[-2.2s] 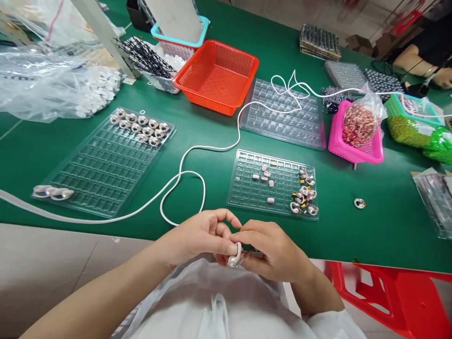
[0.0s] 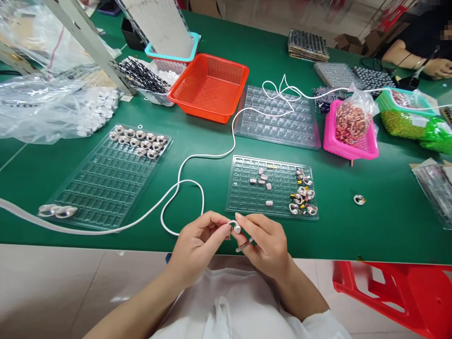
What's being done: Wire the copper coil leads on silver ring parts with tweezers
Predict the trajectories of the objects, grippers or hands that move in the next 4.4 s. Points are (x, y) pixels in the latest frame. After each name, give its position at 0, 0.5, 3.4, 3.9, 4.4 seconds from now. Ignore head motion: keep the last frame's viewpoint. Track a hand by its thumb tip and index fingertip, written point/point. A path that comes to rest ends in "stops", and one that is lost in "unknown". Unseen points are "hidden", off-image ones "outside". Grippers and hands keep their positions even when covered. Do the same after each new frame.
silver ring part: (235, 228) (238, 239) (130, 148) stops
left hand: (230, 225)/(231, 230) (237, 232)/(237, 226) (241, 270)/(248, 272) (286, 213)/(288, 217) (295, 213)/(293, 216)
right hand: (238, 233)/(233, 217) (239, 240)/(231, 227) (240, 286)/(245, 260) (280, 301)/(277, 271) (282, 314)/(287, 295)

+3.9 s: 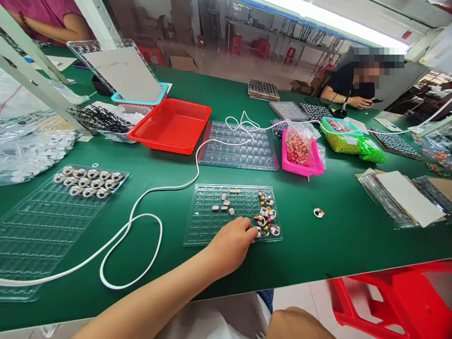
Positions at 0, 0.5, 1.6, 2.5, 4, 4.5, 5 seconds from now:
silver ring part with yellow component: (256, 232) (260, 233) (181, 271) (185, 259) (188, 257) (187, 259) (186, 264)
metal tweezers: hidden hidden hidden (211, 265) (216, 256) (211, 274) (217, 251)
left hand: (250, 237)/(253, 242) (255, 236)/(255, 240) (178, 261)/(180, 277) (192, 257)/(196, 247) (193, 252)/(197, 247) (195, 254)/(198, 252) (190, 259)/(198, 248)
right hand: outside/(230, 311) outside (189, 275)/(190, 274) (198, 262)/(194, 271) (196, 257)/(198, 258) (199, 268)/(189, 267) (197, 264)/(199, 263)

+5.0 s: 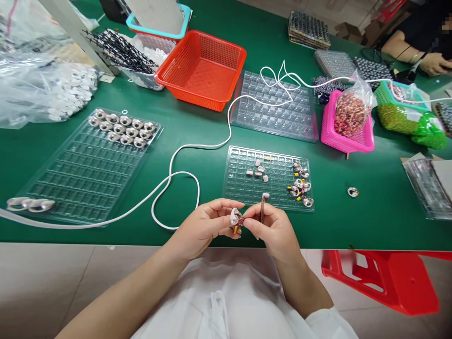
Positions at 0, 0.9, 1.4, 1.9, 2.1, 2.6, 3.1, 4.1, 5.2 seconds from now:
silver ring part with yellow component: (236, 219) (239, 209) (238, 208) (236, 225) (231, 222) (232, 222) (232, 220) (236, 212) (234, 213)
metal tweezers: (262, 213) (260, 207) (259, 206) (264, 254) (263, 231) (258, 221) (256, 225) (257, 210) (250, 205)
left hand: (241, 216)/(244, 208) (237, 203)/(240, 217) (236, 201)/(240, 217) (238, 226)/(241, 218) (237, 221)/(240, 213) (236, 218)/(236, 216) (235, 218)/(240, 215) (235, 213)/(237, 210) (233, 214)/(234, 213)
right hand: (244, 221)/(244, 220) (246, 208)/(246, 212) (245, 207)/(245, 213) (244, 232)/(241, 235) (243, 226)/(241, 223) (240, 224)/(239, 228) (241, 223)/(238, 226) (240, 210)/(240, 211) (236, 209)/(237, 212)

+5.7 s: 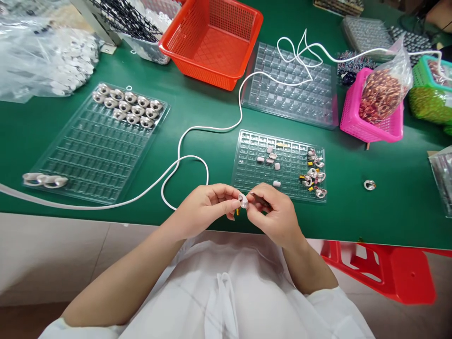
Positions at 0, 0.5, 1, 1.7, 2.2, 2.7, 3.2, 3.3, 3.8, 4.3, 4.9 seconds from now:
metal tweezers: (260, 206) (259, 197) (259, 196) (260, 203) (249, 220) (248, 226) (279, 221) (281, 219) (294, 219) (288, 216) (279, 200)
left hand: (243, 203)/(245, 203) (243, 204)/(245, 206) (244, 203)/(245, 204) (244, 202)/(245, 203) (244, 199)/(246, 202) (240, 202)/(243, 202) (243, 205)/(244, 197) (243, 206)/(245, 195) (240, 198)/(245, 193) (240, 202)/(248, 198) (243, 203)/(250, 202)
right hand: (248, 205)/(247, 206) (247, 206)/(249, 209) (248, 205)/(251, 211) (248, 205)/(243, 209) (253, 212)/(238, 209) (251, 214)/(237, 208) (269, 216)/(258, 207) (269, 213)/(260, 203) (273, 221)/(277, 209) (265, 218)/(266, 207) (275, 202)/(268, 199)

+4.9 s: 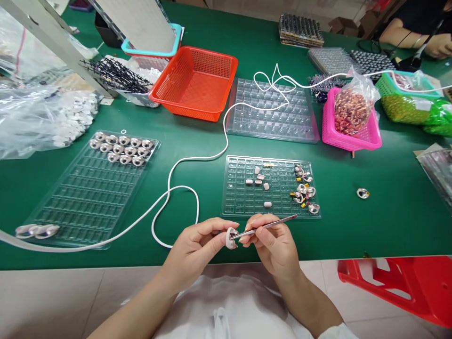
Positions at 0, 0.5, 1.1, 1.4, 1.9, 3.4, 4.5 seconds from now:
metal tweezers: (264, 227) (268, 230) (267, 231) (274, 240) (275, 263) (259, 246) (254, 244)
left hand: (231, 232)/(239, 230) (228, 235)/(236, 232) (229, 237)/(237, 239) (229, 231)/(234, 230) (229, 229)/(233, 225) (241, 239)/(242, 238) (239, 244)/(244, 243)
right hand: (260, 230)/(254, 227) (261, 233)/(255, 230) (261, 234)/(255, 231) (261, 242)/(259, 237) (256, 253)/(253, 247) (243, 246)/(237, 244) (240, 246)/(235, 242)

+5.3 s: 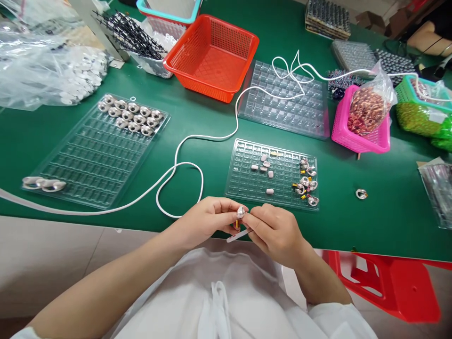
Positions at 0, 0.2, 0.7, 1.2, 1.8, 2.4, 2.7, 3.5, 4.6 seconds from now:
metal tweezers: (242, 234) (244, 233) (239, 232) (250, 229) (257, 209) stops
left hand: (248, 215)/(252, 216) (248, 214)/(253, 213) (246, 218)/(250, 216) (245, 213)/(247, 212) (241, 212)/(248, 206) (237, 216)/(253, 210) (238, 217)/(253, 211) (243, 212)/(250, 205) (239, 214)/(252, 208)
right hand: (250, 223)/(240, 220) (251, 223)/(243, 220) (249, 224)/(239, 221) (251, 221)/(242, 221) (240, 214)/(243, 213) (243, 216)/(249, 216) (243, 217)/(250, 217) (244, 214)/(248, 213) (244, 216)/(254, 216)

